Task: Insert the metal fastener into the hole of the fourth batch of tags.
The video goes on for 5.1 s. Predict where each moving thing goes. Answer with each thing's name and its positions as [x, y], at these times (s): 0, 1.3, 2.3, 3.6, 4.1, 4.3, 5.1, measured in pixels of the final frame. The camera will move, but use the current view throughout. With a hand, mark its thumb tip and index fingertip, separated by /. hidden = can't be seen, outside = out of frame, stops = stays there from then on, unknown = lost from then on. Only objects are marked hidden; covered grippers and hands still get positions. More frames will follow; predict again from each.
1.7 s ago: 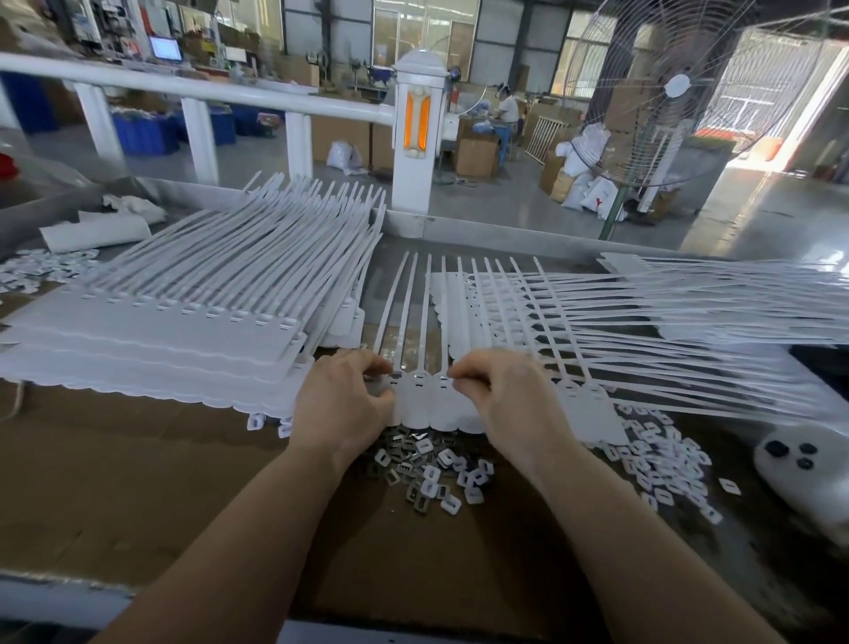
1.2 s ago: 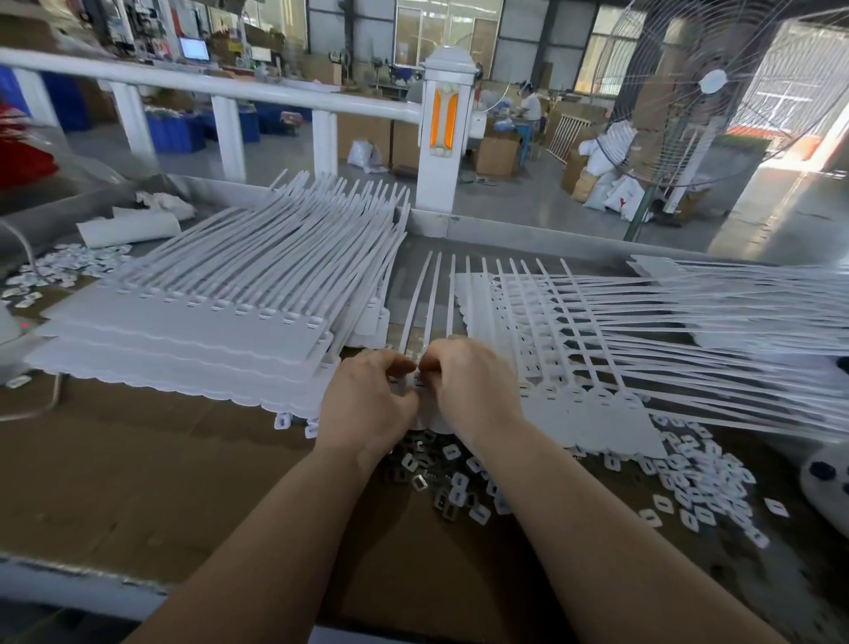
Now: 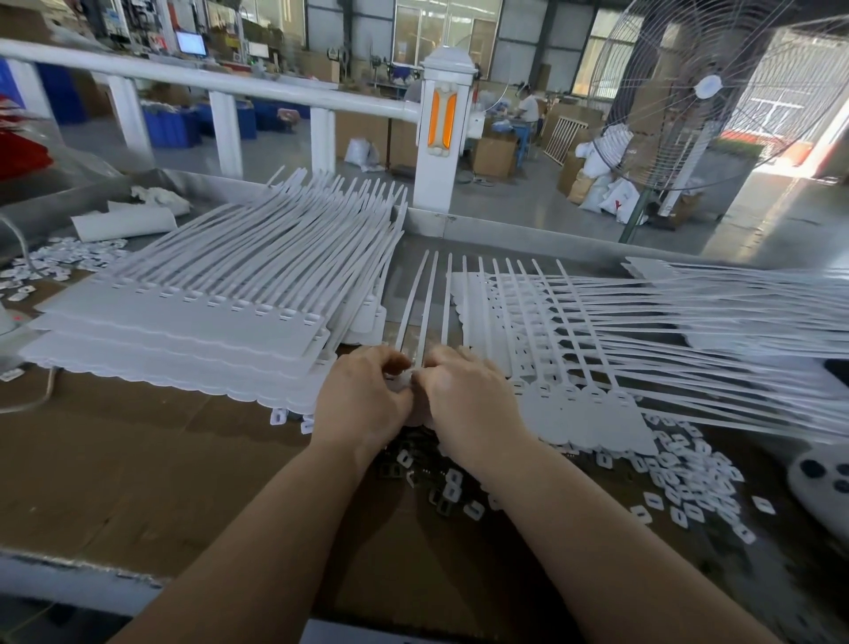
left hand: [409, 371]/[407, 350] [405, 373]/[407, 352] [407, 375]/[412, 360] [371, 369]/[387, 338] stops
right hand: [414, 386]/[407, 372] [417, 372]/[415, 369] [622, 502]/[620, 497] [401, 358]/[393, 359] [396, 362]/[390, 356] [392, 364]/[394, 366] [503, 368]/[479, 343]

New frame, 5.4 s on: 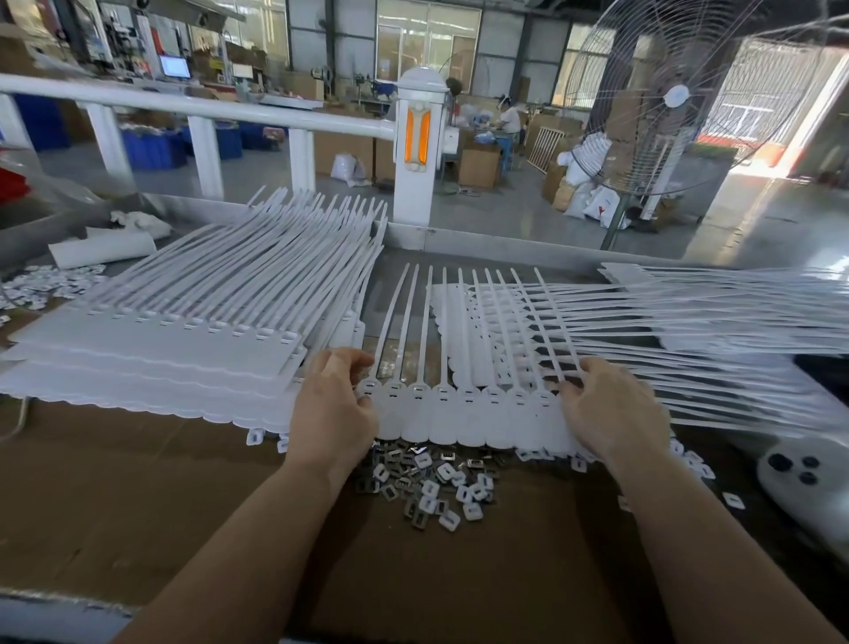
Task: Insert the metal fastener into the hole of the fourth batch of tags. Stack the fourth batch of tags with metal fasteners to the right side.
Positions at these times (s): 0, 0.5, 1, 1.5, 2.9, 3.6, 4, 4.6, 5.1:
strip of white plastic seal tags: [475, 385] [493, 384] [519, 314] [539, 318] [529, 338] stops
strip of white plastic seal tags: [183, 323] [183, 323] [183, 323] [183, 323] [183, 323] [183, 323] [186, 320] [185, 319] [272, 361]
strip of white plastic seal tags: [159, 370] [159, 370] [159, 370] [159, 370] [159, 370] [159, 370] [159, 370] [159, 370] [280, 398]
left hand: [357, 388]/[370, 351] [366, 395]/[387, 366] [420, 362]/[414, 370] [450, 381]/[458, 378] [420, 341]/[443, 343] [364, 326]/[380, 324] [299, 345]/[278, 320] [281, 332]/[264, 322] [340, 235]/[323, 232]
right hand: [561, 378]/[580, 366] [563, 368]/[568, 349] [605, 318]/[620, 307] [580, 325]/[601, 322] [446, 357]/[468, 310] [406, 410]/[395, 398] [393, 421]/[381, 414] [395, 421]/[388, 416] [419, 381]/[409, 369]

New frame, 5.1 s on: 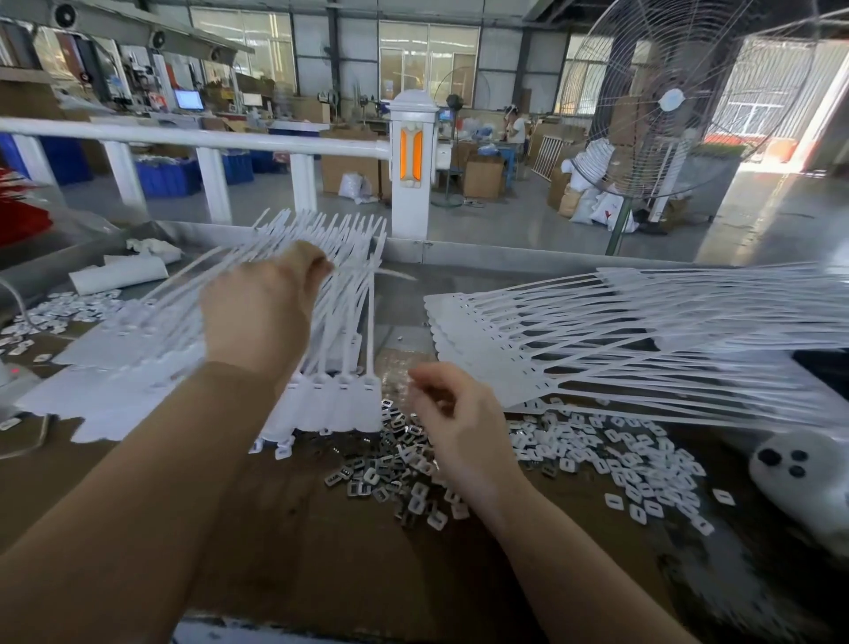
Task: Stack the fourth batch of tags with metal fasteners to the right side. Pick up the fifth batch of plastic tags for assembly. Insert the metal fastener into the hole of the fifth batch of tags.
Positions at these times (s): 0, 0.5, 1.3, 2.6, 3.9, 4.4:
strip of white plastic seal tags: [265, 372] [249, 371] [252, 328] [492, 375] [506, 373] [490, 386]
strip of white plastic seal tags: [272, 405] [226, 413] [249, 404] stops
left hand: [326, 252]/[312, 250] [370, 377]/[375, 355] [193, 376]/[217, 297] [440, 422]/[480, 359] [392, 401]/[374, 383] [387, 401]/[385, 407]
right hand: [406, 387]/[396, 375] [377, 351]/[360, 368] [353, 387]/[346, 343] [490, 420]/[485, 367] [560, 428]/[536, 389] [508, 436]/[513, 413]

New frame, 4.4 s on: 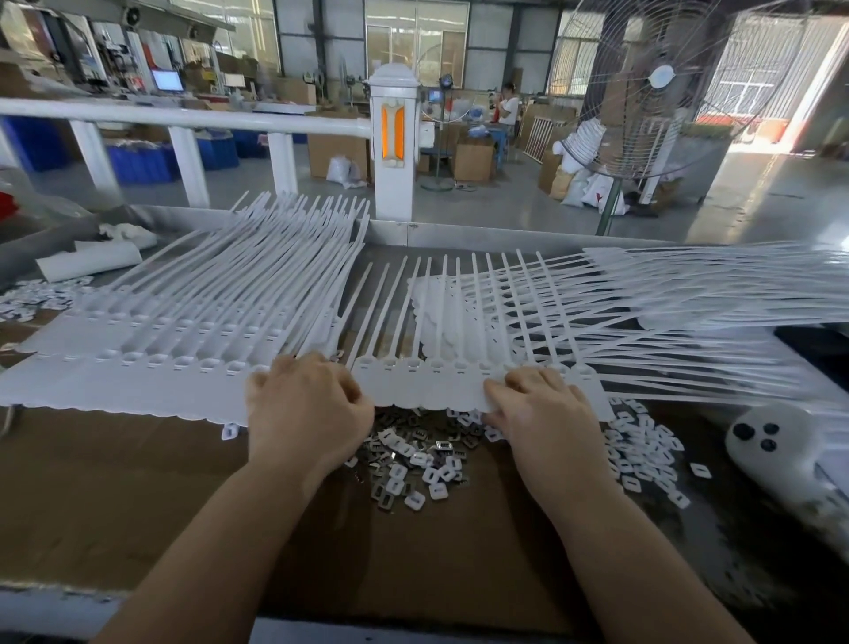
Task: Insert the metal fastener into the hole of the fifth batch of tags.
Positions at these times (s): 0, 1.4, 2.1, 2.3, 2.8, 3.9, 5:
strip of white plastic seal tags: [467, 365] [458, 378] stops
left hand: [365, 383]/[364, 389] [361, 363]/[369, 363] [365, 373]/[376, 367] [359, 376]/[370, 367] [362, 360]/[364, 365] [364, 375]/[370, 373] [376, 371]/[381, 369]
right hand: [489, 416]/[494, 393] [468, 415]/[469, 409] [468, 414]/[464, 400] [467, 413]/[462, 393] [465, 410]/[460, 391] [465, 411]/[460, 391] [470, 411]/[464, 397]

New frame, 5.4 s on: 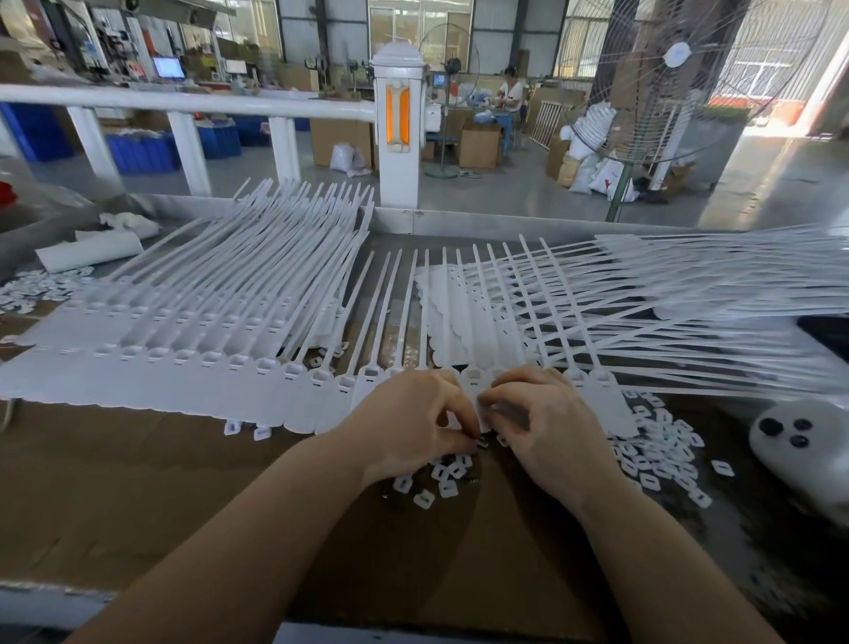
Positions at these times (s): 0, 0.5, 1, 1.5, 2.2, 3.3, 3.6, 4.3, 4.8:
small metal fastener: [480, 442] [451, 397] [402, 364] [399, 371] [397, 371] [397, 364] [394, 369] stops
left hand: [481, 441]/[487, 433] [456, 391]/[464, 396] [404, 354]/[408, 357] [399, 359]/[400, 361] [392, 363]/[402, 361] [393, 350]/[398, 359] [392, 356]/[394, 359] [396, 364]/[395, 365] [386, 359]/[401, 363]

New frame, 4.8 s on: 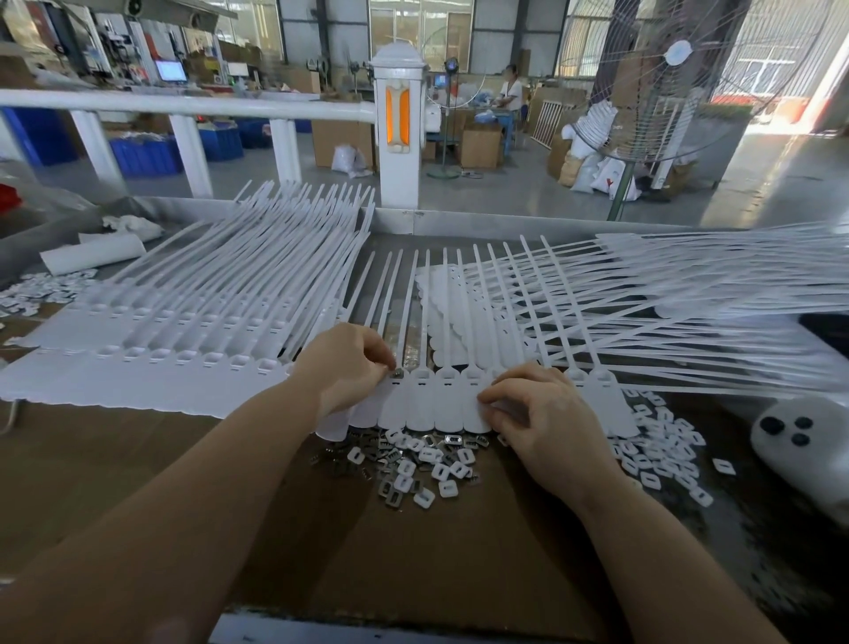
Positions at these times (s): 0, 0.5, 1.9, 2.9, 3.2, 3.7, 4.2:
left hand: [387, 359]/[402, 363] [393, 362]/[407, 372] [496, 414]/[502, 413] [476, 437]/[467, 430] [447, 420]/[456, 422] [458, 434]/[466, 430] [460, 430]/[456, 428]

